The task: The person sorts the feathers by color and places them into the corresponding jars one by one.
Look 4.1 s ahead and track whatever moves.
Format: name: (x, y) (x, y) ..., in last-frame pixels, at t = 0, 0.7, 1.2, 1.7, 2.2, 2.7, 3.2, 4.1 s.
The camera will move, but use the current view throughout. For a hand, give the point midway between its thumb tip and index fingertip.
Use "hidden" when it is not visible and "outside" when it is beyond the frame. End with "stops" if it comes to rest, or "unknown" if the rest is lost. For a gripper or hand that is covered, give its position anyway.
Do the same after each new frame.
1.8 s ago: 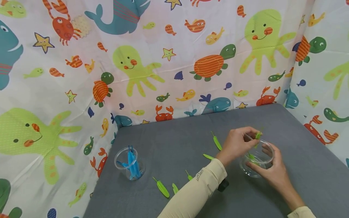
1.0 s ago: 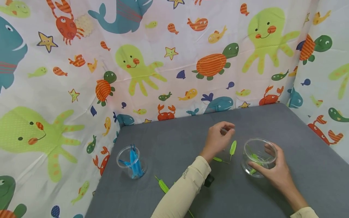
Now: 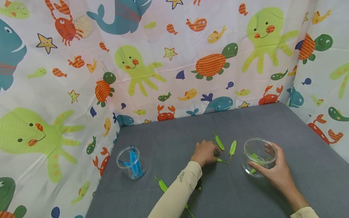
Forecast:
green feather: (219, 160) (220, 159) (222, 155) (230, 143) (245, 136) (262, 140) hidden hidden
left hand: (219, 156) (218, 158) (220, 153) (229, 141) (241, 136) (257, 141) (259, 139) (229, 131)

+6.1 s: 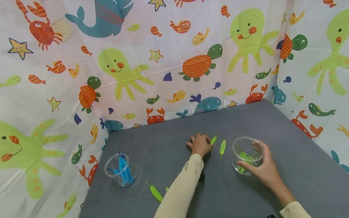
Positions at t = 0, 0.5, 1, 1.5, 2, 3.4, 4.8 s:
green feather: (213, 140) (216, 137) (224, 126) (231, 124) (241, 129) hidden hidden
left hand: (212, 144) (212, 140) (221, 130) (231, 129) (242, 135) (233, 131) (224, 148)

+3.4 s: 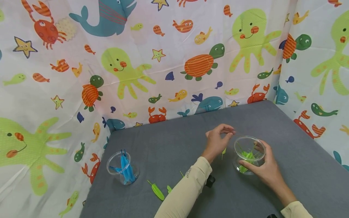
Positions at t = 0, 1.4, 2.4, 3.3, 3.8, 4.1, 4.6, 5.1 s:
green feather: (224, 150) (224, 151) (225, 155) (225, 133) (231, 130) (234, 129) (243, 135) hidden
left hand: (234, 131) (226, 147) (223, 150) (223, 136) (230, 131) (235, 131) (243, 138) (242, 139)

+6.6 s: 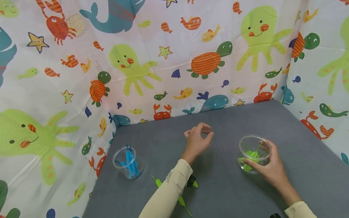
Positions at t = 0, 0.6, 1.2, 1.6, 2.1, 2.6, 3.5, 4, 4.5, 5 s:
green feather: (182, 200) (182, 200) (182, 200) (182, 200) (177, 190) (180, 193) (197, 159) (216, 141) (230, 129) (253, 129)
left hand: (213, 131) (197, 139) (186, 166) (183, 181) (184, 187) (180, 194) (198, 166) (215, 147) (231, 134) (252, 135)

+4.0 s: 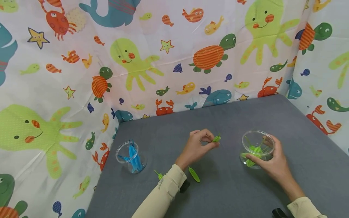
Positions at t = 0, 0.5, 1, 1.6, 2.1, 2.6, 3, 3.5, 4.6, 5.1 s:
green feather: (216, 139) (232, 125) (255, 126) (256, 128) hidden hidden hidden hidden hidden hidden
left hand: (218, 143) (233, 130) (255, 131) (256, 133) (255, 134) (250, 132) (241, 130) (228, 135) (195, 148) (190, 161)

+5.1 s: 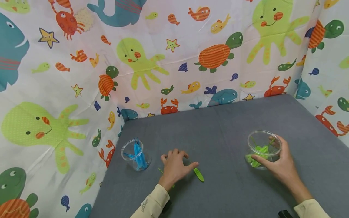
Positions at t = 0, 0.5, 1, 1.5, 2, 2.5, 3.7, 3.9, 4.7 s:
green feather: (198, 174) (196, 171) (195, 171) (198, 172) (199, 172) (202, 165) (238, 129) (251, 127) hidden
left hand: (194, 161) (199, 170) (199, 174) (199, 177) (200, 174) (202, 167) (242, 134) (254, 132) (247, 127)

